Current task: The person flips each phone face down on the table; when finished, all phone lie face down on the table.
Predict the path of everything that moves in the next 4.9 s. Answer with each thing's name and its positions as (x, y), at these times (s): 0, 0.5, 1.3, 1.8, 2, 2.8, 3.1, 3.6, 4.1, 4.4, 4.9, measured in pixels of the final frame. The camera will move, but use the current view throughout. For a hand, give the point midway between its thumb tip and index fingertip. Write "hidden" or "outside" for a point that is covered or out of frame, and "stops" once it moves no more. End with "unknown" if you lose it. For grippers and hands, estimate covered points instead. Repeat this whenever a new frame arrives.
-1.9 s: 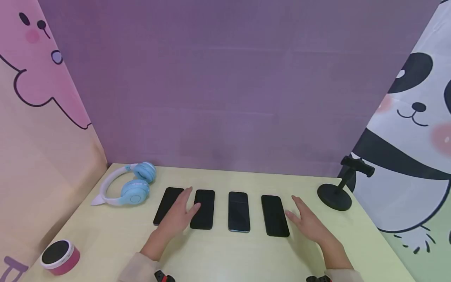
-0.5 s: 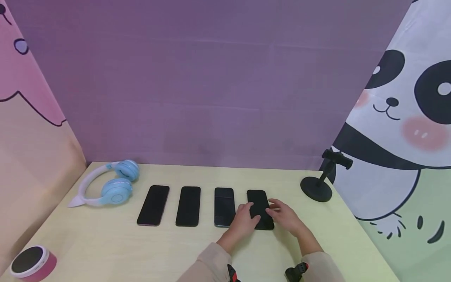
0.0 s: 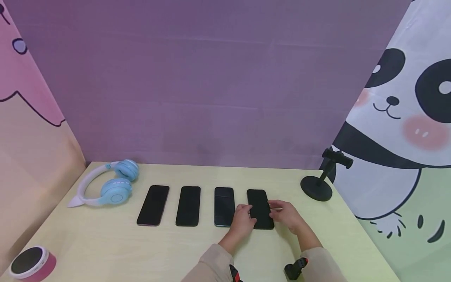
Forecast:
left hand: (261, 209) (261, 209) (262, 209) (264, 208) (264, 207) (264, 197) (264, 197) (260, 197) (256, 203) (255, 204) (256, 207)
right hand: (275, 206) (274, 206) (274, 200) (273, 197) (271, 197) (267, 197) (266, 198) (268, 200) (269, 206) (269, 209) (271, 210)

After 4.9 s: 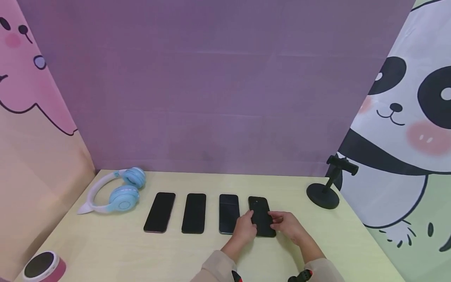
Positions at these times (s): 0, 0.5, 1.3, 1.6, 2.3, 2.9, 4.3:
left hand: (262, 214) (263, 216) (266, 215) (267, 215) (252, 206) (231, 209) (233, 213)
right hand: (277, 217) (277, 216) (279, 216) (279, 216) (270, 208) (246, 210) (245, 205)

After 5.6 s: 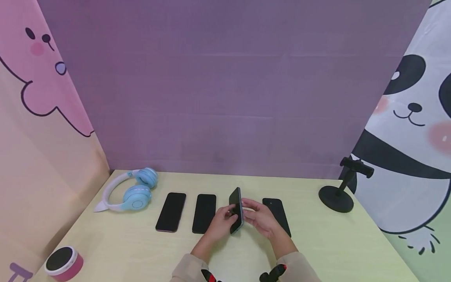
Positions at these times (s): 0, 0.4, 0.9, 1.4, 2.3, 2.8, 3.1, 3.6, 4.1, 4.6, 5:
left hand: (245, 207) (244, 203) (244, 203) (241, 202) (238, 209) (238, 212) (239, 213) (240, 214) (231, 206) (210, 205) (208, 209)
right hand: (250, 203) (246, 203) (246, 204) (248, 210) (252, 213) (254, 213) (254, 214) (253, 214) (251, 207) (229, 207) (221, 211)

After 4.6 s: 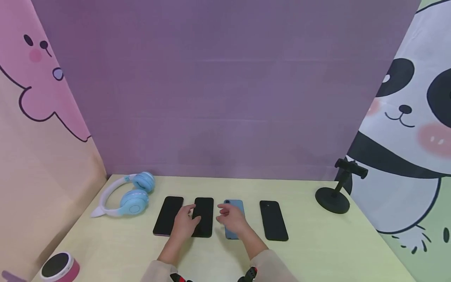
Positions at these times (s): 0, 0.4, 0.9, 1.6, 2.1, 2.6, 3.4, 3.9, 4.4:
right hand: (227, 210) (218, 214) (219, 216) (219, 213) (217, 208) (214, 205) (212, 207) (213, 210) (215, 216)

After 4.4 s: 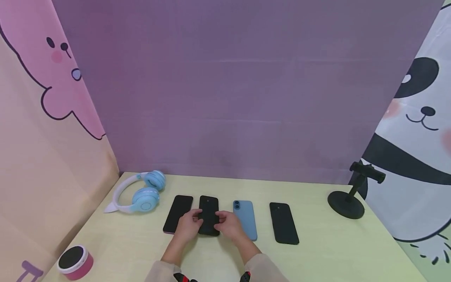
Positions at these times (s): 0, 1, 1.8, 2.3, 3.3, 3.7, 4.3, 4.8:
left hand: (212, 212) (213, 216) (200, 211) (182, 214) (180, 217) (180, 217) (181, 217) (185, 215)
right hand: (224, 216) (224, 216) (216, 210) (195, 217) (195, 218) (194, 216) (193, 211) (193, 209)

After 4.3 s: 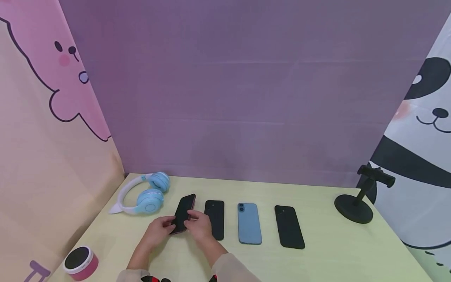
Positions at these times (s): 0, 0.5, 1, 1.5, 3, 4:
left hand: (185, 219) (189, 217) (191, 211) (189, 209) (184, 210) (180, 218)

